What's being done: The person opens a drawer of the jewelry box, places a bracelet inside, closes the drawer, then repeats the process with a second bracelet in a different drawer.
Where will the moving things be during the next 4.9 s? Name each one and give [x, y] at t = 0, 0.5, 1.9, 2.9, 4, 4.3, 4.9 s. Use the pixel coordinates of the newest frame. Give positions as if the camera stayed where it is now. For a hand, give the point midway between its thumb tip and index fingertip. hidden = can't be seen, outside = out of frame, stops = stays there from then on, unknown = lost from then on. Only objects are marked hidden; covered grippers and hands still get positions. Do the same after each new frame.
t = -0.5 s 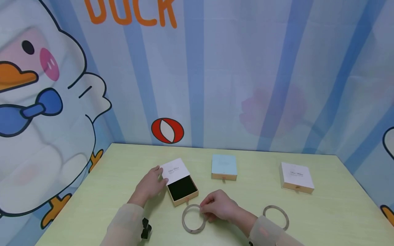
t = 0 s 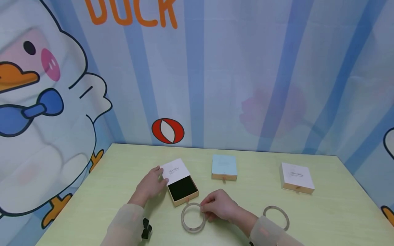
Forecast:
silver bangle bracelet: [193, 217] [193, 215] [193, 209] [192, 202] [192, 197] [192, 196] [191, 194]
right hand: [199, 202] [199, 200] [199, 194] [199, 189] [199, 185] [199, 184] [199, 182]

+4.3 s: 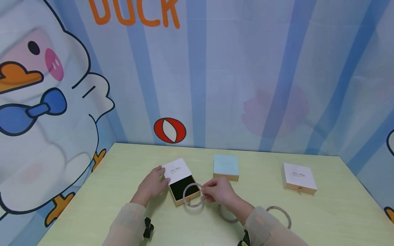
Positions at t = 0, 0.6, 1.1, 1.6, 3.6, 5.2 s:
silver bangle bracelet: [194, 195] [193, 193] [193, 193] [193, 193] [191, 188] [190, 187]
right hand: [201, 184] [200, 182] [200, 182] [200, 181] [198, 177] [197, 177]

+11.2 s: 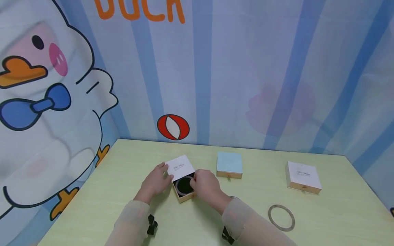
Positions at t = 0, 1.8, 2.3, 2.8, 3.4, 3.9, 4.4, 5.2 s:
right hand: [194, 179] [191, 192] [190, 191] [189, 189] [189, 188] [189, 187] stops

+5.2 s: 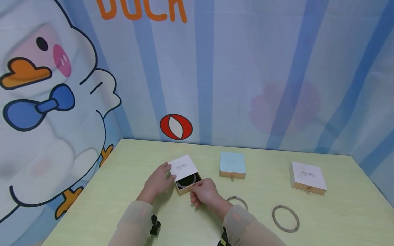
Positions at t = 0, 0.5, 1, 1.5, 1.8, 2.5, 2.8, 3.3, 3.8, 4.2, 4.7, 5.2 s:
right hand: [190, 185] [190, 183] [189, 182] [189, 181] [189, 181] [188, 180] [188, 179] [187, 178] [187, 177] [191, 173] [195, 165] [194, 167]

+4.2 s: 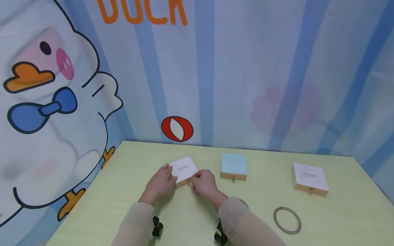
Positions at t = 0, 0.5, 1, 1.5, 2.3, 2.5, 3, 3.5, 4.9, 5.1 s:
left hand: [176, 168] [175, 168] [176, 173] [177, 171] [178, 168] [177, 168] [179, 168] [183, 166] [197, 164] [199, 164]
right hand: [192, 174] [196, 166] [195, 169] [196, 170] [194, 172] [195, 171] [196, 171] [201, 169] [214, 164] [216, 164]

